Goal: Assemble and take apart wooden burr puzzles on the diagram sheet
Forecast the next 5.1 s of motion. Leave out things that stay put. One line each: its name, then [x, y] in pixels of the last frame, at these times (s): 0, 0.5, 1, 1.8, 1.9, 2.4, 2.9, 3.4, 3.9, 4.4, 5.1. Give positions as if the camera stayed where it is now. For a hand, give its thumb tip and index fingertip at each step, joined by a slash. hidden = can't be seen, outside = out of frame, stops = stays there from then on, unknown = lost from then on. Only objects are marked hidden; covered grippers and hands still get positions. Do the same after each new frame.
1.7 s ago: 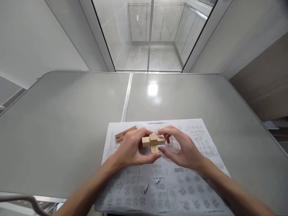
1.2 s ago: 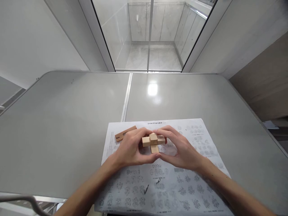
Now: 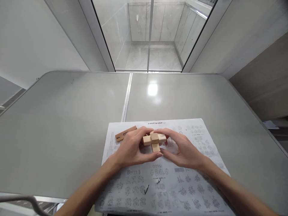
left hand: [162, 154]/[158, 136] [164, 158]/[159, 138] [162, 159]/[158, 137] [157, 151]/[157, 136] [160, 156]/[157, 136] [162, 156]/[158, 134] [161, 156]/[158, 135] [162, 156]/[159, 135] [161, 155]/[158, 136] [161, 155]/[158, 135] [161, 153]/[157, 133]
right hand: [160, 149]/[154, 134] [162, 144]/[158, 138] [162, 143]/[159, 139] [163, 141]/[159, 138] [163, 142]/[159, 137] [163, 141]/[159, 137] [163, 141]/[159, 137] [163, 141]/[159, 137] [162, 141]/[160, 137] [162, 141]/[159, 137] [163, 142]/[161, 139]

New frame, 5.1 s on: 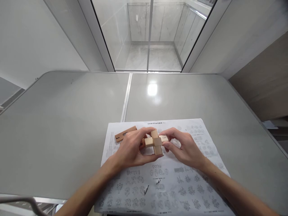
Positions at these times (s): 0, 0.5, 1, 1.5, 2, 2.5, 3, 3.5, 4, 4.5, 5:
light wooden notched puzzle piece marked 3: [156, 141] [156, 141] [160, 141] [157, 139] [157, 139] [157, 138] [158, 139] [158, 145] [157, 143] [150, 145] [146, 137]
light wooden notched puzzle bar: [157, 143] [157, 143] [156, 142] [155, 139] [154, 140] [155, 140] [154, 142] [153, 141] [154, 138] [157, 142] [163, 138]
light wooden notched puzzle block: [157, 142] [157, 143] [160, 149] [155, 138] [153, 135] [153, 135] [153, 136] [153, 139] [151, 137] [147, 139] [141, 140]
left hand: [161, 153]/[157, 134] [161, 152]/[156, 133] [160, 150]/[161, 136] [163, 158]/[153, 121] [157, 147]/[155, 125] [159, 151]/[155, 125] [158, 152]/[155, 128] [153, 145]/[156, 126] [153, 144]/[156, 125] [161, 154]/[158, 131] [145, 125]/[151, 123]
right hand: [163, 142]/[161, 140] [163, 141]/[161, 141] [164, 142]/[163, 145] [163, 142]/[161, 138] [164, 143]/[161, 137] [163, 142]/[162, 136] [164, 143]/[161, 140] [165, 145]/[157, 144] [163, 143]/[159, 140] [158, 146]/[154, 144] [162, 136]/[169, 141]

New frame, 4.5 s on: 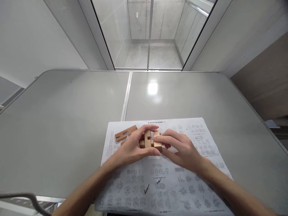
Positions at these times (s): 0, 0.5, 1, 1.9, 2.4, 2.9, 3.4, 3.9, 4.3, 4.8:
light wooden notched puzzle piece marked 3: [151, 144] [147, 136] [149, 136] [157, 141] [161, 135] [159, 132] [164, 128] [170, 122] [163, 130] [160, 132]
light wooden notched puzzle bar: [158, 141] [164, 138] [161, 146] [162, 145] [163, 145] [163, 145] [163, 145] [163, 145] [163, 145] [160, 147]
light wooden notched puzzle block: [148, 139] [141, 139] [144, 139] [152, 145] [153, 138] [158, 138] [160, 134] [158, 136] stops
left hand: [162, 154]/[159, 130] [145, 124]/[151, 122] [144, 126]/[152, 123] [153, 132]/[158, 131] [159, 144]/[153, 136] [160, 148]/[158, 149] [154, 147]/[161, 150] [153, 143]/[157, 148] [151, 137]/[154, 139] [153, 139]/[157, 140]
right hand: [158, 146]/[155, 143] [163, 136]/[169, 141] [158, 137]/[161, 137] [161, 143]/[156, 140] [164, 134]/[166, 139] [164, 130]/[174, 140] [169, 126]/[182, 140] [175, 122]/[188, 135] [166, 135]/[177, 141] [163, 139]/[174, 144]

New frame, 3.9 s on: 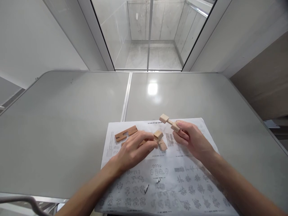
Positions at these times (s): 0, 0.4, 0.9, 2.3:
light wooden notched puzzle piece marked 3: [170, 122] [162, 130] [160, 133] [151, 142]
light wooden notched puzzle bar: [162, 145] [162, 145] [160, 147] [143, 151]
light wooden notched puzzle block: [158, 136] [157, 135] [156, 137] [140, 138]
left hand: [153, 143]/[156, 148] [151, 138]/[154, 139] [153, 139]/[157, 140] [102, 161]/[105, 158]
right hand: [174, 123]/[188, 136] [166, 136]/[177, 141] [163, 139]/[173, 144] [155, 150]/[156, 155]

